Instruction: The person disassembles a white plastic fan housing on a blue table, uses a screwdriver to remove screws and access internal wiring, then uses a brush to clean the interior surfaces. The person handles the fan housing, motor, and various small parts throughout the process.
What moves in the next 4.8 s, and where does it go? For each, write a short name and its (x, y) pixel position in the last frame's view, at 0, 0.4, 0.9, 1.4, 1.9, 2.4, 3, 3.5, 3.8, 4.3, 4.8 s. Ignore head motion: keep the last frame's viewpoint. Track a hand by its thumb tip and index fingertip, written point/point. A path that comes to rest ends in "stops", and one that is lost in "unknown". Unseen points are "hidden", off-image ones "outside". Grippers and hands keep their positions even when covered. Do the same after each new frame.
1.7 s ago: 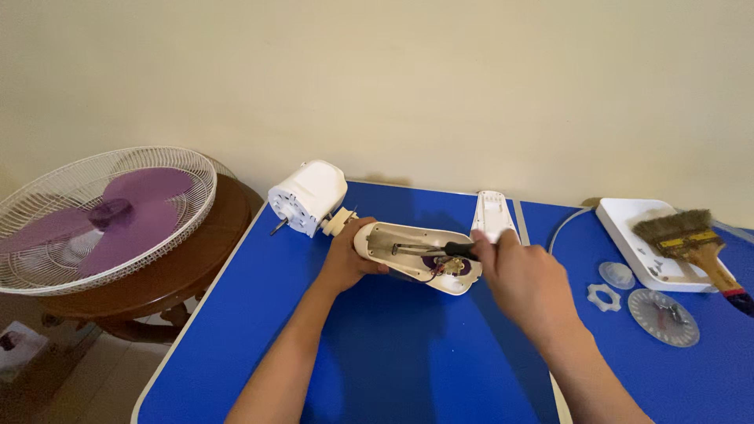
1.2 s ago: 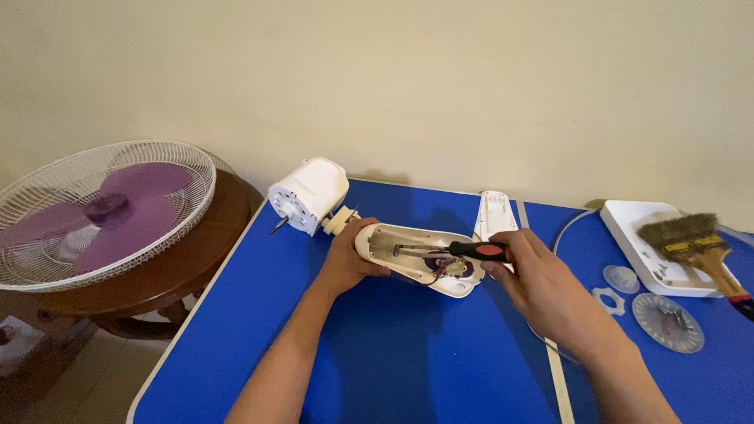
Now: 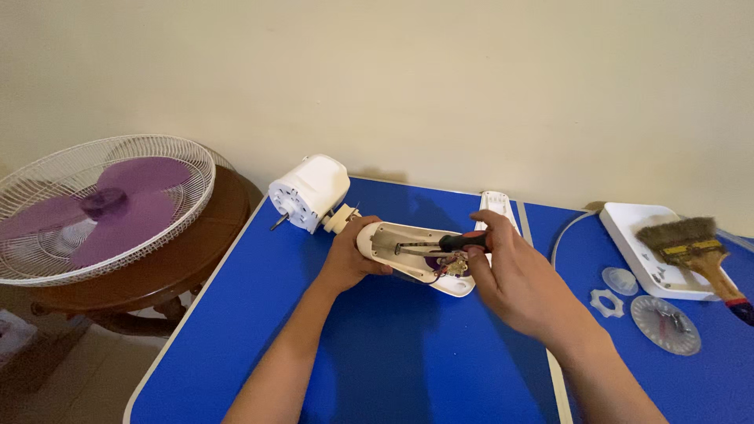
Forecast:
right hand: (471, 245)/(477, 214) (468, 253)/(479, 239) (486, 265)/(485, 243) (474, 271)/(500, 243) (463, 254)/(486, 265) (482, 270)/(483, 245) (480, 236)/(485, 252) (484, 269)/(483, 242) (470, 265)/(475, 243) (462, 250)/(488, 224) (501, 266)/(460, 233)

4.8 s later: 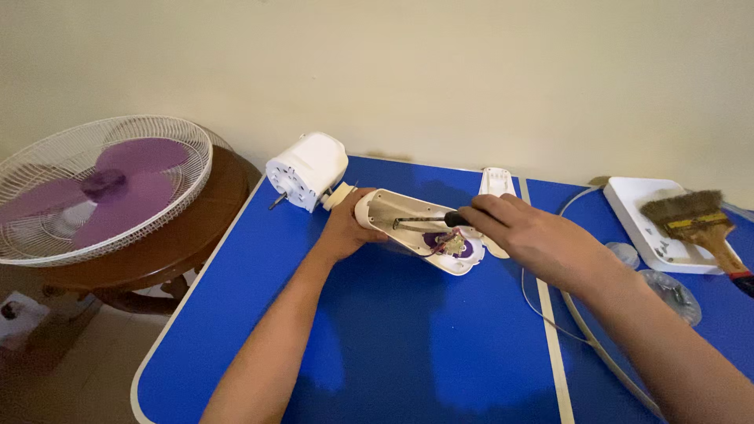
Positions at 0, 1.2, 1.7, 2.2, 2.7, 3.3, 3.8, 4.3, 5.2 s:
black and red screwdriver: (454, 219) (453, 211) (454, 211) (454, 218) (457, 213) (460, 218) (565, 227) (573, 256) (589, 255)
left hand: (387, 241)/(381, 196) (386, 241)/(380, 195) (387, 239)/(382, 193) (387, 239)/(382, 193) (386, 239)/(383, 195) (383, 242)/(381, 196) (383, 228)/(362, 184) (366, 214)/(362, 178) (408, 228)/(351, 190)
right hand: (498, 237)/(457, 205) (479, 229)/(479, 196) (478, 232)/(472, 202) (463, 215)/(481, 229) (470, 230)/(460, 207) (460, 212)/(473, 215) (583, 243)/(579, 234) (572, 276)/(582, 257) (745, 267)/outside

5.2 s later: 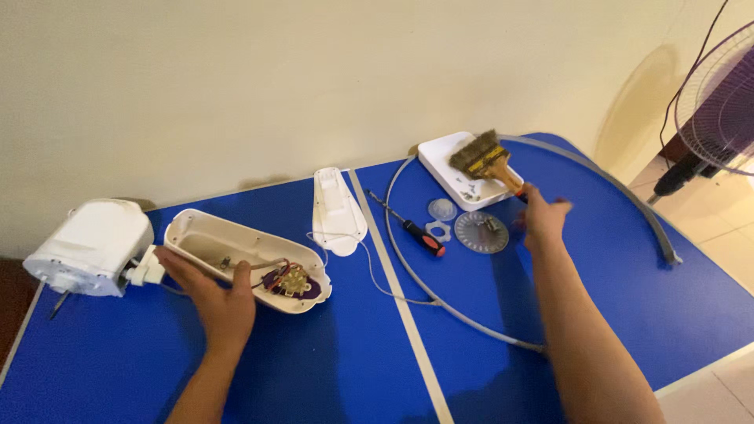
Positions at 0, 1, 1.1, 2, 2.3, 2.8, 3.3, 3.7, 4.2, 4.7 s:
wide wooden-handled paintbrush: (491, 165) (359, 260) (350, 267) (320, 287) (317, 295) (326, 289) (300, 287) (319, 271) (326, 291) (318, 283)
left hand: (246, 264)/(159, 251) (272, 289)/(176, 258) stops
right hand: (528, 189)/(550, 198) (382, 213)/(387, 209) (359, 243)/(371, 237) (334, 263)/(341, 264) (329, 269)/(329, 268) (322, 283)/(348, 286) (298, 283)/(320, 284) (320, 268)/(333, 268) (322, 266)/(340, 273) (305, 282)/(325, 273)

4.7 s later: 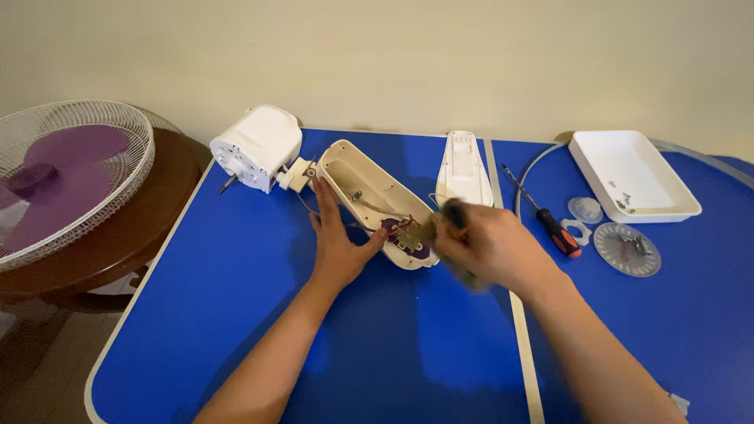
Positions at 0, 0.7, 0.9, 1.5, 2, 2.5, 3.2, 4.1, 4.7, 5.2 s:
wide wooden-handled paintbrush: (454, 241) (367, 191) (393, 189) (383, 197) (453, 219) (481, 192) (472, 198) stops
right hand: (434, 236)/(452, 234) (358, 183)/(368, 177) (365, 170)/(382, 174) (362, 187)/(385, 189) (428, 203)/(456, 211) (479, 226)/(466, 189) (406, 222)/(413, 212) (404, 213)/(407, 202) (405, 215)/(406, 208) (411, 227)/(404, 219)

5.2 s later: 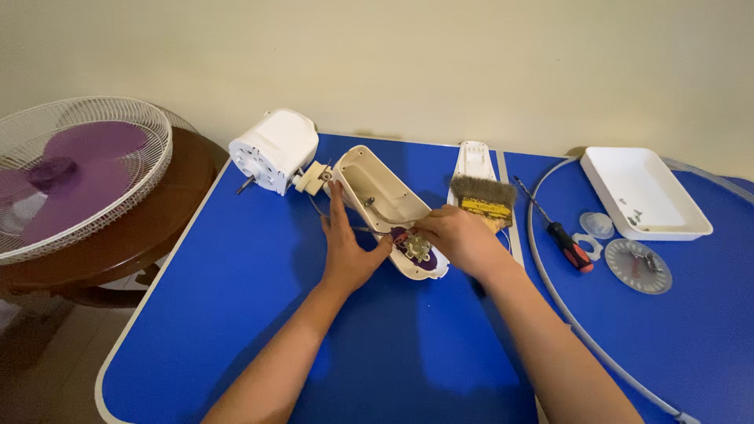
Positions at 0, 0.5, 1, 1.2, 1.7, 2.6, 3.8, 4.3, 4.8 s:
right hand: (422, 237)/(416, 228) (427, 236)/(415, 226) (427, 237)/(419, 229) (423, 235)/(415, 226) (423, 233)/(413, 227) (408, 243)/(400, 233) (404, 244)/(397, 244) (408, 246)/(400, 235) (417, 271)/(410, 257)

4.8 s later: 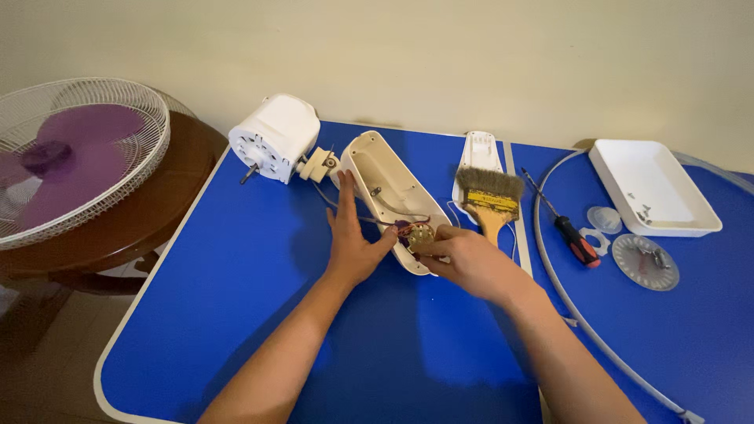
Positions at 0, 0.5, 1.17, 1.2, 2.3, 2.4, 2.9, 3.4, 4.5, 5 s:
left hand: (395, 231)/(344, 172) (396, 231)/(346, 173) (396, 232)/(346, 174) (396, 232)/(346, 174) (396, 231)/(346, 174) (393, 232)/(346, 173) (391, 239)/(335, 167) (389, 244)/(340, 166) (384, 247)/(333, 165) (383, 246)/(334, 165)
right hand: (423, 263)/(416, 248) (424, 268)/(408, 231) (429, 265)/(410, 237) (430, 266)/(410, 238) (453, 240)/(451, 233) (457, 238)/(457, 229) (445, 239)/(445, 226) (434, 244)/(438, 228) (403, 255)/(405, 224) (394, 231)/(393, 224)

